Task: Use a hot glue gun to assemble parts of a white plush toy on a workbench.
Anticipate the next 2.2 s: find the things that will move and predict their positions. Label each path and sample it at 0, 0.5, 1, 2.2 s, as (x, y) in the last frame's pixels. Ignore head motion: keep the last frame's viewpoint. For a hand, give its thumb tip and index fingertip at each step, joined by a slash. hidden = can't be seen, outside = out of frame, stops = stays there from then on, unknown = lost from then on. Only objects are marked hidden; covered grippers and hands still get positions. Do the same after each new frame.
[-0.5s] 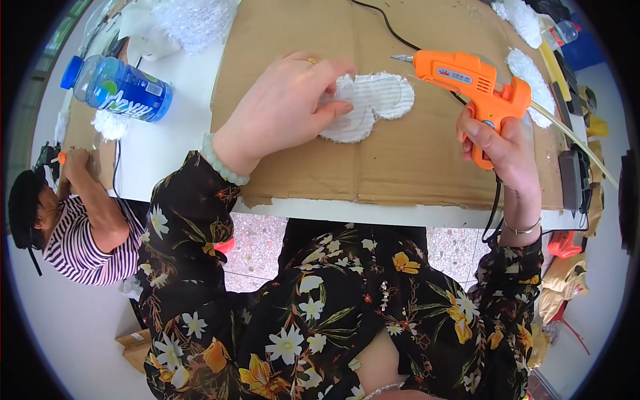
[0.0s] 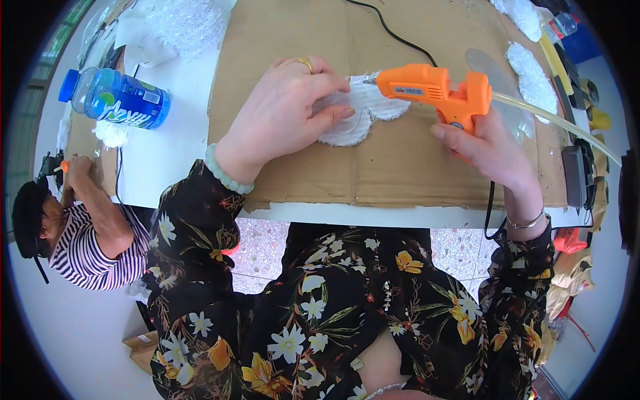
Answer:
orange hot glue gun: (440, 93) (425, 90) (431, 92) (453, 92)
left hand: (342, 112)/(340, 92) (337, 112)/(338, 89) (338, 116)/(338, 91) (341, 118)/(332, 103)
right hand: (439, 129)/(441, 109) (425, 126)/(432, 107) (432, 129)/(439, 108) (454, 129)/(462, 113)

